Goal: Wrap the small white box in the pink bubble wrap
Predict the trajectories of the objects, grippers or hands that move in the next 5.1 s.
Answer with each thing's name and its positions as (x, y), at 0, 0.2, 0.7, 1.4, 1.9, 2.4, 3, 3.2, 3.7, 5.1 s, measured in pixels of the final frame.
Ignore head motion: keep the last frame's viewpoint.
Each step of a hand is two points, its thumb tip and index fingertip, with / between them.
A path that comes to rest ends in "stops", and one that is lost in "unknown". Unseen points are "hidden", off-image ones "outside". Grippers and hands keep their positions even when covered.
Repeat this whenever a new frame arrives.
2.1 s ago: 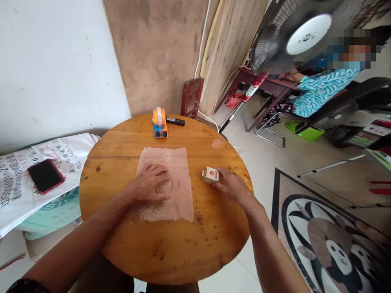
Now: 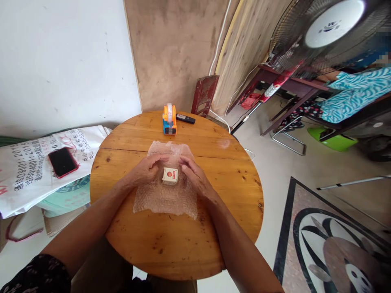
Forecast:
pink bubble wrap sheet: (167, 179) (167, 179) (169, 181) (175, 166) (176, 169) (175, 169) (177, 175) (176, 176) (176, 170) (173, 168)
left hand: (155, 168)/(169, 159) (154, 172)/(164, 164) (162, 203)/(166, 201) (169, 173)/(168, 173) (169, 176)/(168, 177) (168, 177)/(166, 178) (168, 176)/(166, 177) (167, 175)/(166, 177) (169, 175)/(167, 176) (158, 174)/(153, 164)
right hand: (182, 166)/(178, 158) (186, 161)/(182, 157) (186, 161)/(182, 158) (197, 175)/(182, 157) (181, 174)/(182, 174) (181, 173)/(185, 175) (180, 172)/(185, 174) (180, 174)/(184, 174) (175, 180)/(171, 181) (169, 189)/(168, 181)

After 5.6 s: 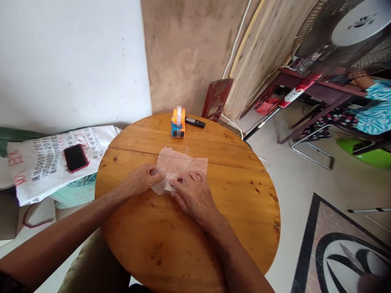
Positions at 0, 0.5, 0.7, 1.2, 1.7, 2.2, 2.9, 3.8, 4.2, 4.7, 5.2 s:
small white box with red logo: (171, 182) (170, 182) (171, 184) hidden hidden hidden (181, 187) hidden hidden hidden hidden
pink bubble wrap sheet: (178, 171) (180, 171) (182, 171) (184, 171) (185, 171) (184, 172) (189, 178) (187, 176) (184, 174) (179, 171) (176, 170)
left hand: (164, 176)/(160, 179) (167, 175)/(163, 176) (170, 176)/(167, 177) (167, 182)/(171, 179) (173, 183)/(175, 183) (174, 184)/(182, 180) (176, 185)/(178, 185) (175, 185)/(180, 184) (175, 184)/(180, 185) (175, 188)/(180, 175) (178, 189)/(173, 187)
right hand: (174, 192)/(171, 184) (174, 191)/(170, 184) (174, 191)/(169, 181) (175, 195)/(170, 186) (187, 187)/(178, 186) (187, 182)/(181, 181) (200, 185)/(211, 169) (189, 184)/(196, 167) (182, 177)/(190, 163) (186, 182)/(189, 163) (187, 192)/(185, 162)

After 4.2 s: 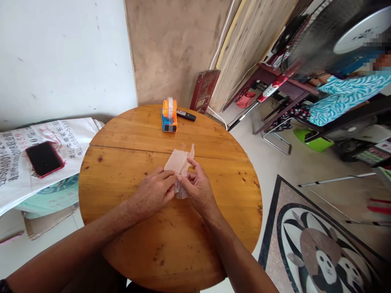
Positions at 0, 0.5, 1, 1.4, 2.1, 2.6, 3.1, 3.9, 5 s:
pink bubble wrap sheet: (180, 171) (175, 169) (172, 169) (173, 170) (173, 171) (173, 172) (175, 172) (174, 172) (174, 184)
left hand: (172, 182)/(176, 183) (172, 187)/(177, 173) (175, 187)/(170, 186) (174, 188)/(172, 188) (170, 189)/(176, 177) (172, 190)/(183, 179) (173, 190)/(182, 187) (172, 190)/(181, 186) (168, 188)/(166, 176)
right hand: (179, 175)/(185, 159) (184, 180)/(184, 160) (186, 190)/(183, 160) (186, 183)/(179, 157) (183, 164)/(181, 152) (177, 169)/(172, 160) (178, 154)/(182, 148) (175, 155)/(179, 156) (183, 183)/(185, 182)

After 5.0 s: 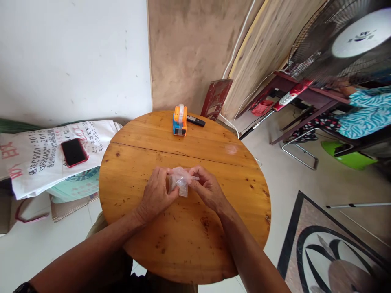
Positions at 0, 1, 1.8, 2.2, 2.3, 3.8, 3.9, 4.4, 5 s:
pink bubble wrap sheet: (179, 181) (178, 188) (180, 179) (179, 175) (180, 176) (183, 186) (183, 186) (178, 184) (176, 184)
left hand: (174, 185)/(173, 174) (171, 187)/(178, 186) (176, 181)/(179, 175) (182, 175)/(185, 169) (184, 183)/(190, 172) (186, 190)/(187, 180) (185, 190)/(187, 181) (182, 179)/(181, 178) (176, 178)/(178, 174)
right hand: (187, 179)/(190, 179) (186, 197)/(180, 195) (185, 178)/(185, 178) (182, 180)/(182, 163) (183, 182)/(183, 161) (192, 170)/(191, 174) (191, 170)/(190, 173) (186, 177)/(180, 179) (185, 179)/(177, 178)

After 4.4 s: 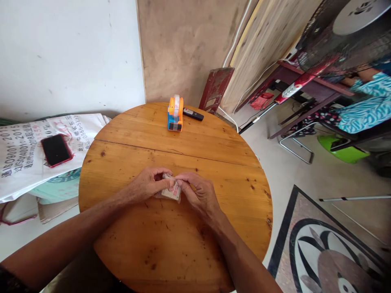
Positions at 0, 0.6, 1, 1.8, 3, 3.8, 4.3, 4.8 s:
left hand: (176, 183)/(175, 180) (169, 180)/(172, 175) (168, 179)/(172, 176) (169, 178)/(175, 177) (168, 177)/(169, 169) (166, 179)/(169, 167) (168, 179)/(171, 167) (164, 174)/(167, 162)
right hand: (180, 180)/(173, 183) (179, 182)/(170, 181) (182, 187)/(171, 183) (181, 187)/(171, 183) (172, 196)/(172, 166) (172, 196)/(173, 169) (173, 193)/(170, 173) (173, 193)/(172, 173)

